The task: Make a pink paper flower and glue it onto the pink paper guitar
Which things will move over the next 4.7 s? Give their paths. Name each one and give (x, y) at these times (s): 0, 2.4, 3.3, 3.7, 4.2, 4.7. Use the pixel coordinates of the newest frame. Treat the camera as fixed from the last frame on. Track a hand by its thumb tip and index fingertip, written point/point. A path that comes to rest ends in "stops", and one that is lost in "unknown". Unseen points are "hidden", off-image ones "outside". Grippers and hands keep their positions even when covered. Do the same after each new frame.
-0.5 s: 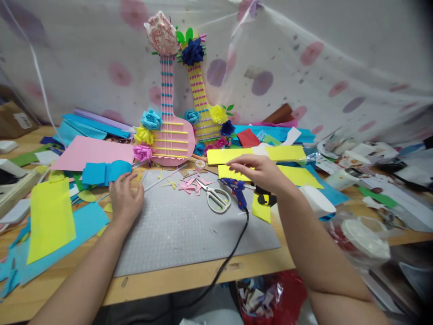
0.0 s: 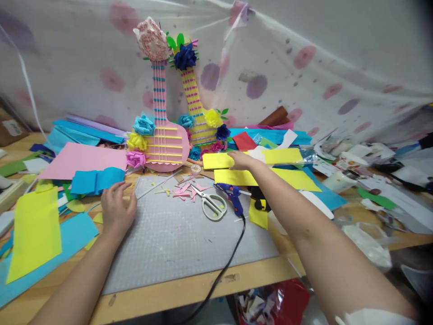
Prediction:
long blue crepe paper strip: (271, 137) (271, 137) (269, 136) (275, 136) (269, 118) (186, 174)
yellow crepe paper pack in plastic: (254, 158) (262, 176) stops
left hand: (134, 193)/(132, 184) (123, 188)/(123, 183) (158, 182)/(160, 179) (156, 183)/(158, 180) (162, 185)/(164, 181) unknown

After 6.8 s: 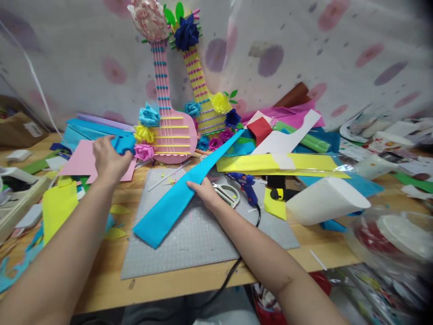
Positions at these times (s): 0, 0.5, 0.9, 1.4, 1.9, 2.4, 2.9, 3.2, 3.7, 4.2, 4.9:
long blue crepe paper strip: (187, 190) (180, 196) (180, 201) (174, 204) (172, 207) (177, 209) (178, 210) (181, 207) (183, 190) (180, 193) (179, 196)
white-handled scissors: (225, 193) (225, 193) (219, 192) (217, 191) (226, 204) (228, 203) (229, 205) (226, 206) (232, 222) (208, 211) (208, 211)
left hand: (134, 154)/(116, 139) (174, 192)/(176, 194) (176, 199)/(174, 195) (169, 203)/(163, 200) (165, 211)/(159, 206) (174, 211)/(168, 202) (175, 220)/(174, 214) (178, 216)/(177, 206) (181, 196)/(180, 187) (179, 199)/(180, 188) (180, 201)/(178, 192)
right hand: (186, 182)/(188, 178) (181, 186)/(182, 180) (215, 205)/(214, 201) (223, 195)/(222, 189) (228, 208)/(232, 201) (230, 212)/(236, 200) (227, 220)/(239, 207) (224, 215)/(230, 211) (231, 242)/(240, 239) (203, 230)/(215, 228) (206, 231)/(216, 226)

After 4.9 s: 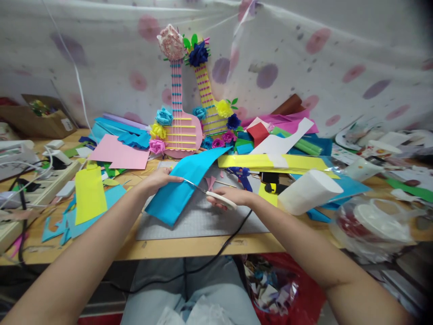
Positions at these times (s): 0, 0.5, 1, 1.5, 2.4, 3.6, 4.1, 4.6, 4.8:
white-handled scissors: (209, 194) (208, 197) (208, 198) (208, 199) (207, 197) (204, 197) (203, 197) (199, 193) (198, 193)
left hand: (187, 181)/(185, 178) (176, 193)/(177, 193) (177, 194)/(179, 192) (176, 194)/(178, 194) (181, 192)/(181, 193) (184, 195)/(183, 195) (181, 190)/(179, 194) (181, 192)/(184, 195) (182, 192)/(185, 195)
right hand: (206, 204)/(215, 204) (207, 208)/(212, 207) (206, 207)/(212, 208) (205, 207)/(216, 210) (206, 208)/(214, 207) (200, 205)/(212, 207) (200, 204)/(213, 206) (194, 200)/(205, 204) (193, 201)/(204, 204)

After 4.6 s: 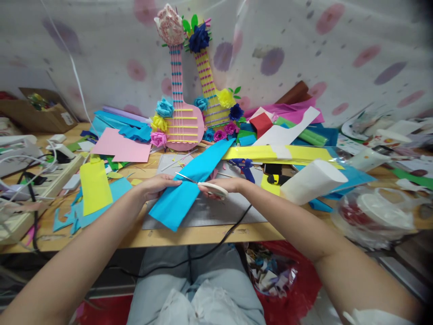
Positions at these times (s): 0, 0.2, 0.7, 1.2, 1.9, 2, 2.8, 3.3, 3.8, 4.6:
long blue crepe paper strip: (191, 178) (191, 178) (191, 179) (206, 169) (205, 169) (204, 169) (272, 113) (261, 129) stops
blue crepe paper square: hidden hidden hidden (155, 190) (158, 183) (158, 181) (164, 175) (176, 171) (180, 172) (182, 165)
white-handled scissors: (202, 184) (201, 184) (200, 186) (212, 199) (223, 194) stops
left hand: (184, 183)/(186, 186) (185, 184)/(187, 186) (184, 184)/(187, 186) (164, 173)/(165, 176) (161, 170)/(157, 168) (160, 170)/(157, 168) (163, 164)/(161, 162) (173, 159)/(175, 157) (177, 167)/(178, 164) (171, 160)/(178, 160)
right hand: (196, 191)/(207, 194) (196, 191)/(207, 195) (196, 195)/(209, 197) (216, 208)/(222, 202) (215, 166)/(212, 163) (213, 165)/(211, 163) (267, 108)/(267, 104) (176, 168)/(177, 161) (186, 173)/(183, 169) (198, 165)/(191, 160)

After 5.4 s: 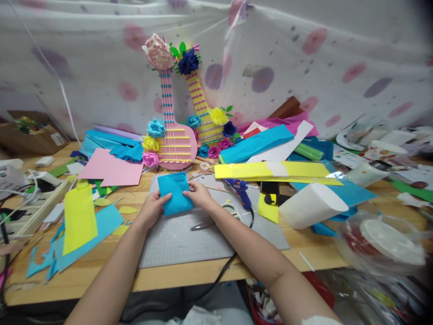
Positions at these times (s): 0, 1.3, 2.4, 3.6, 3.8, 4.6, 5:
blue crepe paper square: (175, 193) (183, 188) (169, 182) (167, 179) (167, 180) (169, 180) (171, 181)
white-handled scissors: (220, 218) (220, 218) (218, 222) (204, 193) stops
left hand: (174, 193)/(174, 189) (157, 134)/(149, 127) (172, 184)/(170, 180) (171, 181)/(168, 174) (172, 180)/(168, 174) (174, 182)/(171, 177) (173, 181)/(170, 177)
right hand: (182, 194)/(180, 187) (190, 189)/(189, 184) (220, 205)/(217, 206) (202, 203)/(206, 201) (202, 206)/(207, 203) unknown

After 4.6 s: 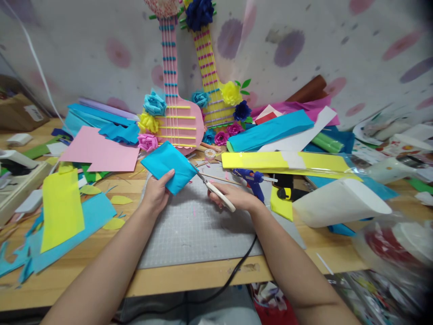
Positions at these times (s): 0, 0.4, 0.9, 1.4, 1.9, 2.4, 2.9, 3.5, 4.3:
left hand: (176, 170)/(171, 164) (175, 169)/(171, 164) (169, 164)/(172, 158) (176, 169)/(176, 161) stops

